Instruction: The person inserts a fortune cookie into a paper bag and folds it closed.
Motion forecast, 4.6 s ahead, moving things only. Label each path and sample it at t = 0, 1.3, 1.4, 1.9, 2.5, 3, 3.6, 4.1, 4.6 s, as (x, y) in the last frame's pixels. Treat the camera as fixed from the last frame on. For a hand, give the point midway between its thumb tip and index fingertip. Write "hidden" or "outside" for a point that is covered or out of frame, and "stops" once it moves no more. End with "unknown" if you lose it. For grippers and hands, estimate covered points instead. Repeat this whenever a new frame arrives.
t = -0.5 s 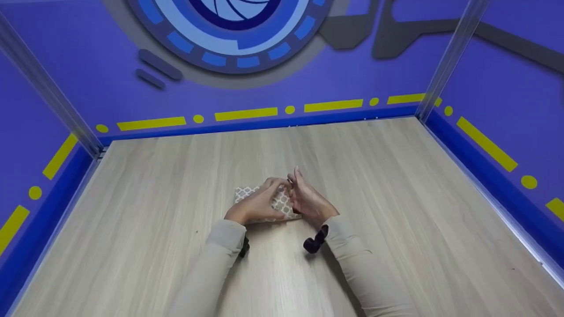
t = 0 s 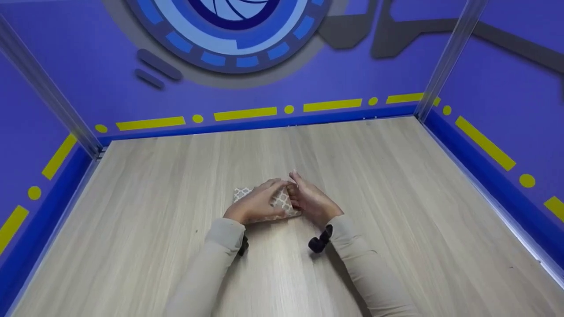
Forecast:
patterned brown paper bag: (271, 203) (268, 201) (269, 200) (272, 195) (281, 188) (282, 191) (282, 196) (281, 199) (280, 204)
left hand: (291, 200) (280, 189) (279, 187) (279, 181) (273, 171) (275, 176) (273, 180) stops
right hand: (295, 177) (306, 186) (304, 186) (299, 181) (303, 164) (301, 165) (302, 167) (303, 170) (302, 178)

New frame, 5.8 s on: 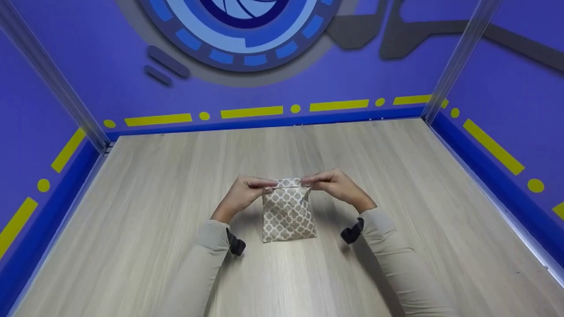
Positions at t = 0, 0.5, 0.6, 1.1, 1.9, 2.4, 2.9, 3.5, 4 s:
right hand: (309, 186) (308, 186) (307, 185) (297, 181) (292, 190) (302, 187) (305, 184) (311, 185) (311, 183)

